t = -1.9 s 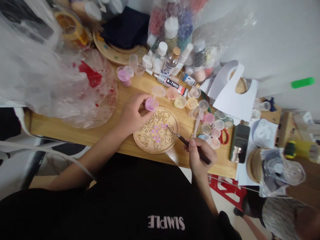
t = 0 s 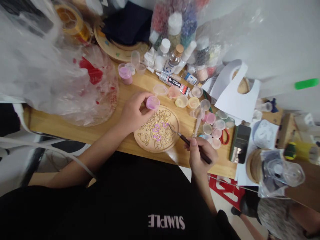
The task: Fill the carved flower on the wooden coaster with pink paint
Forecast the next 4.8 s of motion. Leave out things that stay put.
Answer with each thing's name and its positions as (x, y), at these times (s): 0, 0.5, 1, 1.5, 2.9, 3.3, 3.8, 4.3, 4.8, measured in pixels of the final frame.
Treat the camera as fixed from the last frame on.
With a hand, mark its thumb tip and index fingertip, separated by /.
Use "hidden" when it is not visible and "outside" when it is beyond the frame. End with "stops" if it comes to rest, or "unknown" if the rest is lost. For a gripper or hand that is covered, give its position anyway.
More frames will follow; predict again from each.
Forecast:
small plastic cup of pink paint: (153, 103) (153, 103) (153, 103) (153, 103) (153, 104) (160, 108) (179, 123) (186, 124) (183, 120)
palette knife with dark wooden handle: (190, 143) (188, 143) (188, 142) (188, 144) (200, 134) (223, 142) (231, 160) (229, 153) (222, 145)
left hand: (152, 109)/(154, 100) (152, 109)/(154, 100) (153, 108)/(154, 100) (153, 108)/(154, 100) (152, 108)/(154, 101) (158, 111)/(166, 100) (179, 123)/(197, 115) (183, 124)/(205, 113) (182, 123)/(193, 112)
right hand: (192, 139)/(184, 145) (192, 138)/(185, 145) (191, 138)/(183, 145) (191, 139)/(184, 146) (211, 126)/(202, 133) (233, 139)/(220, 139) (228, 148)/(220, 156) (234, 143)/(219, 152) (236, 140)/(221, 149)

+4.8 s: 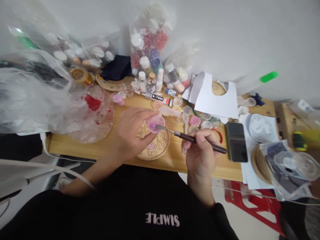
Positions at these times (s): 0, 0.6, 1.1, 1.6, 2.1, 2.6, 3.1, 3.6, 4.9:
small plastic cup of pink paint: (156, 123) (140, 116) stops
palette knife with dark wooden handle: (190, 138) (182, 139) stops
left hand: (159, 126)/(159, 116) (142, 120)/(140, 112) (142, 121)/(141, 113) stops
right hand: (196, 131)/(192, 142) (183, 135)/(184, 140) (179, 136)/(179, 142) (177, 135)/(179, 141) (177, 135)/(179, 141) (179, 134)/(182, 141) (176, 134)/(179, 142) (178, 134)/(181, 141) (179, 135)/(182, 142)

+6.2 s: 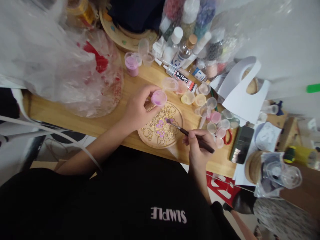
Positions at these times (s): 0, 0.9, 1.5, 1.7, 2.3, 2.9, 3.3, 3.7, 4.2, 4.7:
palette knife with dark wooden handle: (190, 135) (190, 135) (186, 139) stops
right hand: (190, 130)/(187, 136) (189, 130)/(187, 136) (182, 134)/(180, 141) stops

